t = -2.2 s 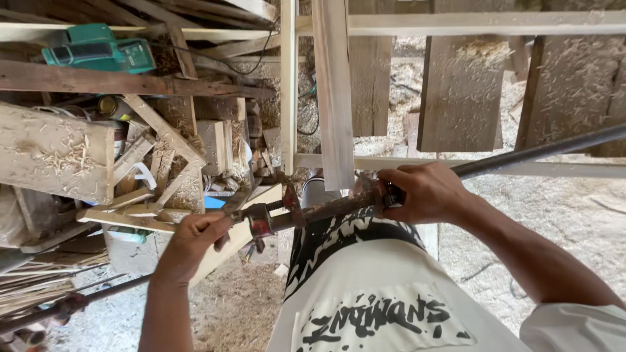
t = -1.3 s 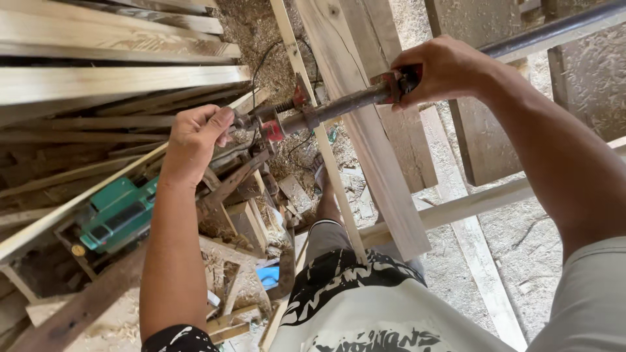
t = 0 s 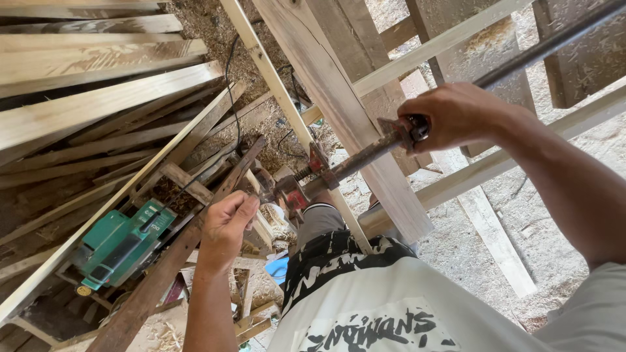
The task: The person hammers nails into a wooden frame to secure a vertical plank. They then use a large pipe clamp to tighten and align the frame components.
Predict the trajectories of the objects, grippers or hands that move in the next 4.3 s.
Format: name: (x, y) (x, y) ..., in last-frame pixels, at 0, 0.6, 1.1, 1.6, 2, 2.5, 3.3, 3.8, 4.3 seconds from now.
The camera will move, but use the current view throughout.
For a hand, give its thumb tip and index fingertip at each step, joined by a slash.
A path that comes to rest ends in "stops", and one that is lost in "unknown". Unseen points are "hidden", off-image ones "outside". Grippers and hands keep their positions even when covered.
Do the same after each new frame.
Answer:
long metal pipe clamp with red jaws: (399, 136) (379, 115) (377, 115) (369, 120) (385, 117) (400, 112) stops
left hand: (251, 198)/(250, 224) (235, 185)/(243, 203) (251, 191)/(251, 171) (321, 220)/(314, 219) (350, 208)/(347, 195) (300, 190)/(301, 188) (262, 149)/(258, 158) (249, 121)/(258, 138) (267, 160)/(282, 171)
right hand: (410, 150)/(414, 135) (397, 130)/(389, 107) (388, 130)/(384, 108) (378, 134)/(378, 115) (392, 128)/(390, 107) (411, 124)/(411, 107) (409, 120)/(406, 100) (412, 120)/(416, 102) (411, 119)/(414, 103)

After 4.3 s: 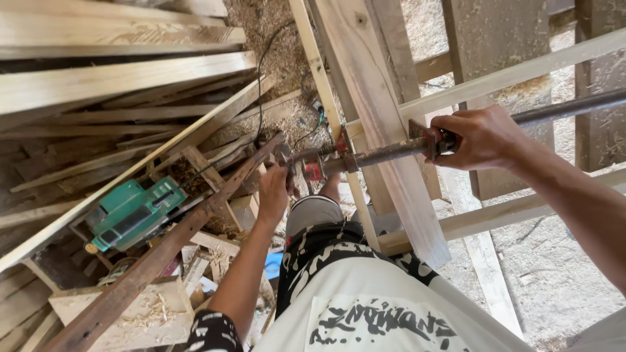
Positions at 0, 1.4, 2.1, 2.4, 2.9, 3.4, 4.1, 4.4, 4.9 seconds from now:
left hand: (283, 164)/(295, 177) (270, 181)/(279, 201) (276, 203)/(286, 225) (275, 200)/(274, 210) (281, 180)/(294, 198) (271, 178)/(280, 194) (271, 184)/(273, 201) (270, 146)/(274, 165) (281, 186)/(284, 191)

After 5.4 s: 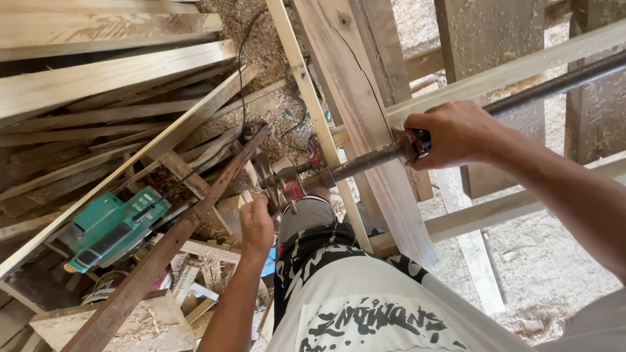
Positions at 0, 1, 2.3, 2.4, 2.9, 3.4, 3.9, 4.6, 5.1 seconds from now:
long metal pipe clamp with red jaws: (403, 148) (394, 149) (396, 160) (396, 158) (390, 149) (397, 156) (397, 150) (394, 140) (391, 138)
left hand: (261, 197)/(272, 216) (259, 176)/(271, 184) (259, 169)/(271, 184) (260, 159)/(264, 181) (266, 184)/(273, 175) (272, 193)/(262, 168) (263, 185)/(264, 163) (262, 161)/(276, 183) (242, 154)/(250, 162)
right hand: (412, 161)/(416, 143) (404, 158)/(409, 142) (408, 166)/(412, 151) (406, 168)/(409, 150) (395, 164)/(384, 132) (404, 167)/(397, 137) (404, 165)/(407, 137) (397, 150)/(413, 136) (396, 147)/(408, 131)

